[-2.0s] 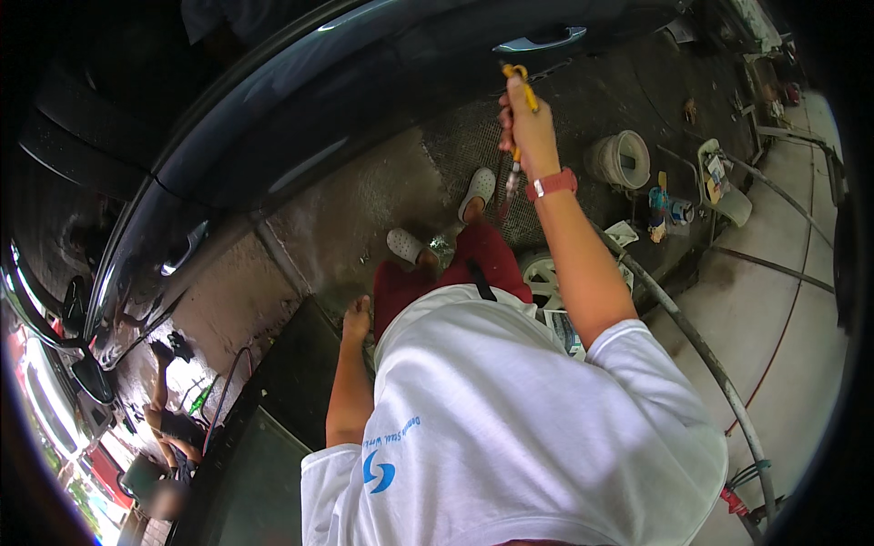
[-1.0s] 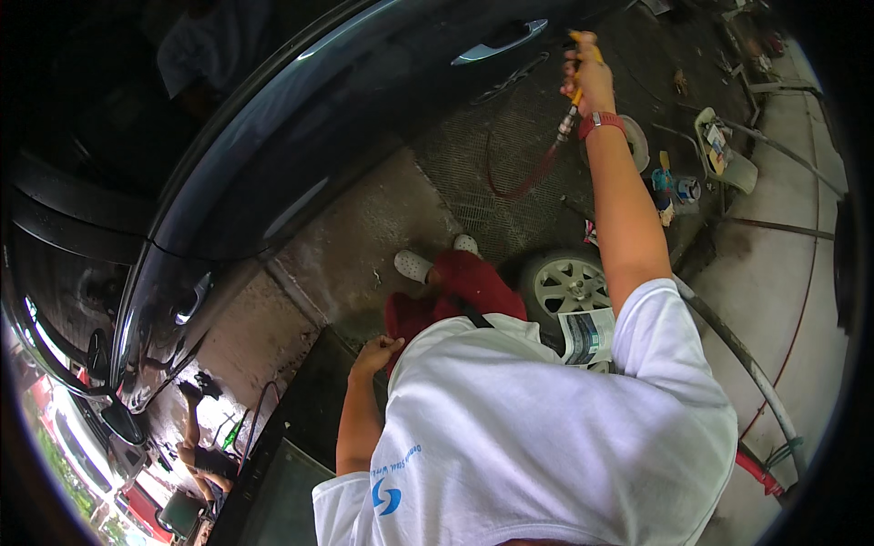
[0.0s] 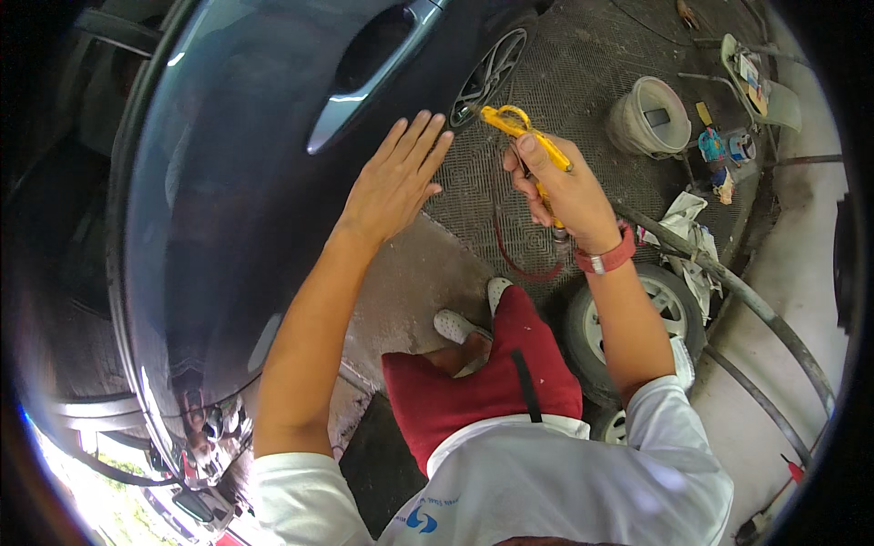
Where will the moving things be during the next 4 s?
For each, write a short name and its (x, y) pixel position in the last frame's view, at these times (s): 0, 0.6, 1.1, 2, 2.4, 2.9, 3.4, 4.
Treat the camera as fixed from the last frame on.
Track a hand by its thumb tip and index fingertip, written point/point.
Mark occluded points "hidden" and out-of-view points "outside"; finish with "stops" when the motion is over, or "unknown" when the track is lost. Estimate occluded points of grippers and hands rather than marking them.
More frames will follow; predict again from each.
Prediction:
yellow air blow gun with red hose: (531, 149) (493, 167) (481, 185) (492, 145) (494, 146) (524, 148) (506, 100) (480, 144)
left hand: (441, 187)/(449, 132) (424, 112)/(433, 59) (372, 167)/(352, 127) (390, 54)/(430, 15) (421, 10)/outside outside outside (187, 39)/outside
right hand: (529, 128)/(518, 163) (489, 155)/(469, 174) (486, 178)/(455, 189) (505, 130)/(464, 142) (508, 127)/(470, 142) (540, 134)/(495, 139) (518, 83)/(466, 96) (486, 133)/(444, 147)

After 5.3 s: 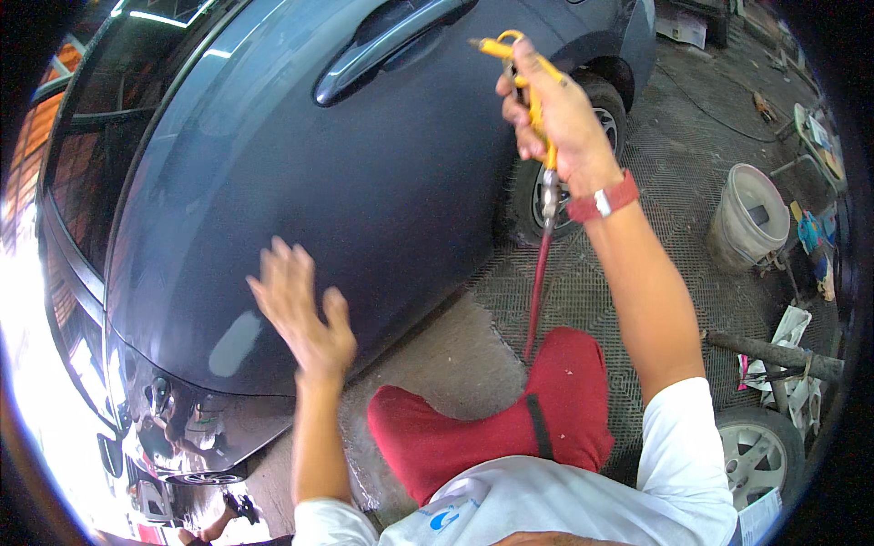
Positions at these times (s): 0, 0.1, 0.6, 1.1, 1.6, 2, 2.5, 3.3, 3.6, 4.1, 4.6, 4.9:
yellow air blow gun with red hose: (529, 89) (488, 114) (434, 167) (383, 149) (415, 116) (462, 86) (493, 83) (501, 29) (503, 52) (553, 86) (520, 127) (549, 123)
left hand: (333, 290)/(305, 250) (381, 370)/(357, 340) (454, 370)/(446, 332) (399, 176)/(405, 120) (333, 123)/(337, 49) (367, 20)/outside unknown
right hand: (522, 41)/(502, 92) (482, 66)/(465, 124) (416, 143)/(416, 194) (363, 105)/(370, 165) (390, 64)/(394, 131) (447, 42)/(433, 102) (501, 35)/(476, 78) outside/(470, 35) outside/(471, 66) (551, 47)/(513, 87) (521, 91)/(497, 140) (551, 87)/(523, 134)

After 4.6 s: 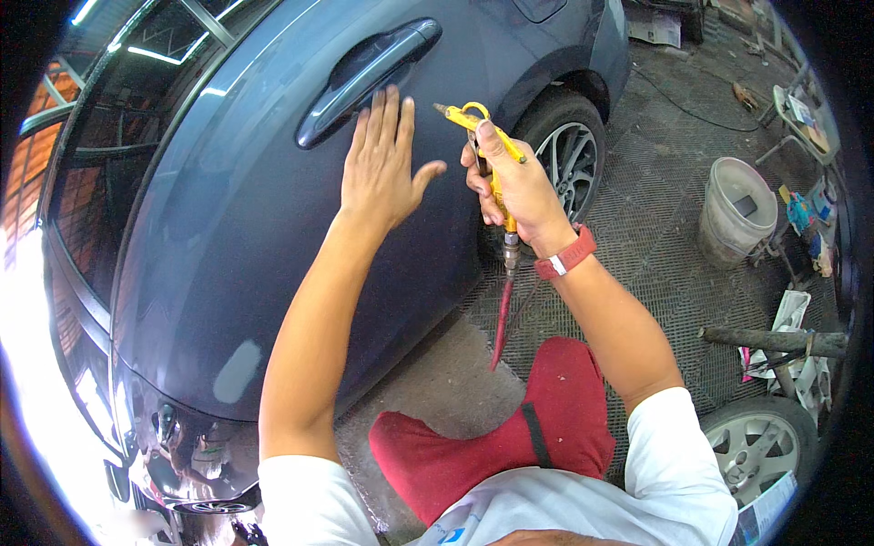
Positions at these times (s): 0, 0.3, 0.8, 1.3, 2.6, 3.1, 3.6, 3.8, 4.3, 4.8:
yellow air blow gun with red hose: (490, 154) (517, 148) (541, 125) (578, 135) (546, 79) (549, 89) (521, 142) (523, 150) (514, 144) (485, 122)
left hand: (440, 158)/(415, 98) (463, 107)/(427, 51) (506, 150)/(483, 83) (527, 104)/(523, 45) (499, 96)/(503, 49) outside (488, 118)/(487, 66) (443, 127)/(410, 73) (484, 126)/(484, 74) (433, 123)/(389, 78)
right hand: (487, 121)/(471, 168) (514, 114)/(495, 161) (544, 86)/(519, 129) (580, 95)/(553, 136) (533, 29)/(514, 85) (541, 46)/(522, 99) (510, 106)/(499, 157) (515, 116)/(506, 168) (507, 108)/(493, 157) (465, 95)/(460, 146)

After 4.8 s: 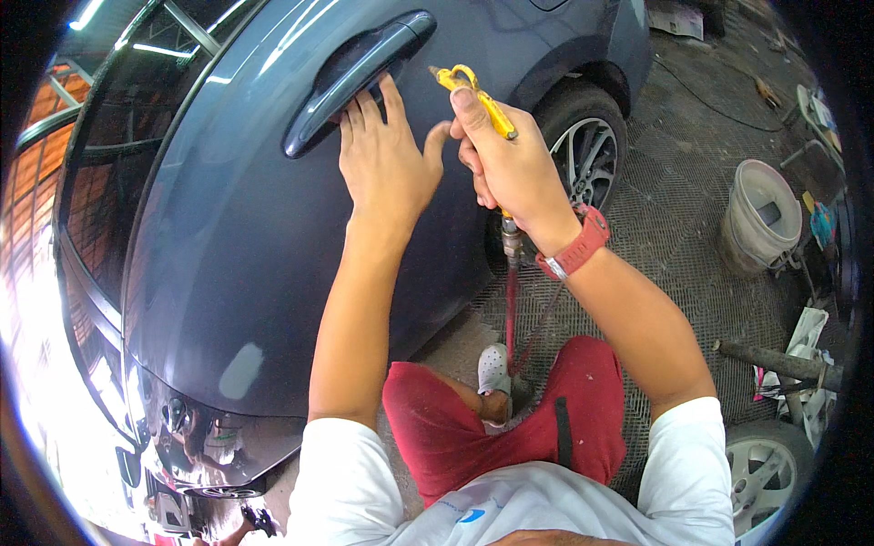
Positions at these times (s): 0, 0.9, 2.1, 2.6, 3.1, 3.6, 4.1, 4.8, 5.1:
yellow air blow gun with red hose: (479, 126) (550, 102) (413, 120) (447, 73) (448, 85) (377, 196) (389, 210) (367, 170) (397, 157)
left hand: (430, 124)/(381, 77) (487, 22)/outside (345, 159)/(335, 102) (310, 63)/(310, 14) (379, 15)/outside (234, 151)/(225, 112) (389, 237)/(372, 179) (317, 183)/(297, 118) (313, 161)/(296, 100)
right hand: (453, 96)/(453, 152) (542, 59)/(528, 114) (371, 76)/(392, 140) (438, 12)/(432, 76) (422, 36)/(422, 103) (346, 162)/(366, 217) (364, 181)/(378, 230) (338, 136)/(355, 194) (378, 103)/(386, 166)

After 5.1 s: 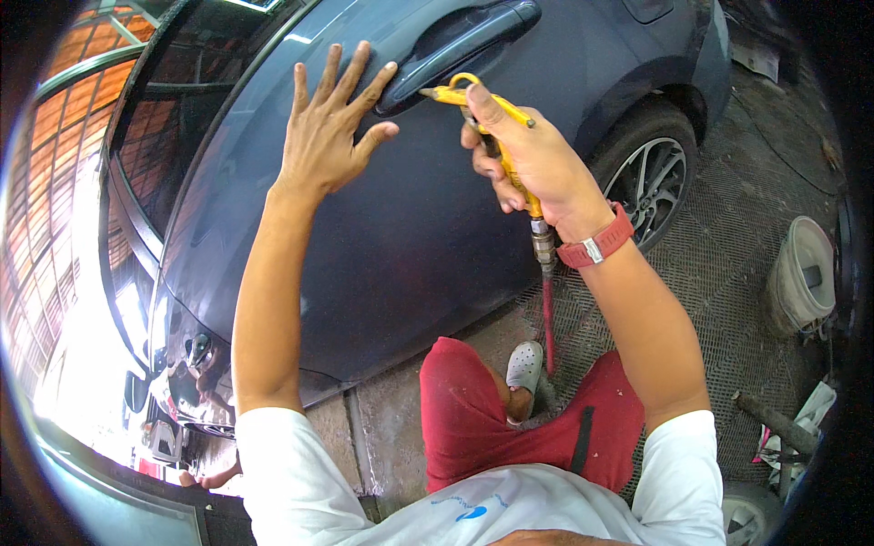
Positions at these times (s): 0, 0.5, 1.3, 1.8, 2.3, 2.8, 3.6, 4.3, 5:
yellow air blow gun with red hose: (493, 135) (531, 131) (534, 70) (516, 90) (616, 57) (553, 74) (529, 138) (513, 95) (602, 54)
left hand: (399, 124)/(390, 60) (430, 125)/(410, 55) (435, 18)/outside (436, 0)/outside outside unknown
right hand: (485, 79)/(478, 143) (536, 89)/(508, 136) (540, 13)/(511, 71) (514, 28)/(494, 95) (624, 9)/(593, 46) (542, 18)/(524, 76) (521, 97)/(502, 156) (512, 36)/(490, 102) outside/(573, 9)

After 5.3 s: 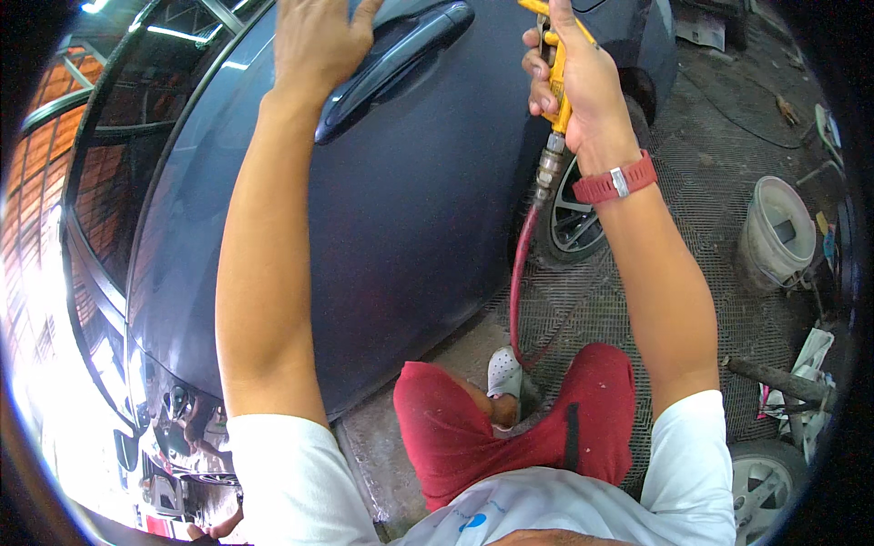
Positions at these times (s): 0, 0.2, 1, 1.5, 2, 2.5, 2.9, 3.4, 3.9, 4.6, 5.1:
yellow air blow gun with red hose: (557, 55) (580, 66) (453, 213) (443, 194) (506, 212) (521, 204) (472, 255) (326, 352) (314, 359) (336, 380) (357, 406)
left hand: outside (487, 4)/outside (419, 203)/(411, 137) (359, 156)/(300, 89) (242, 291)/(193, 284) (389, 439)/(375, 418) (428, 267)/(378, 217) (296, 248)/(234, 225) (201, 361)/(173, 367) (276, 318)/(229, 307) (382, 412)/(360, 410)
right hand: outside/(528, 22) (590, 8)/(547, 41) (430, 175)/(442, 239) (414, 149)/(426, 223) (500, 178)/(488, 237) (537, 171)/(497, 215) (475, 226)/(448, 269) (305, 336)/(335, 359) (293, 344)/(324, 365) (318, 370)/(348, 388) (341, 411)/(370, 418)

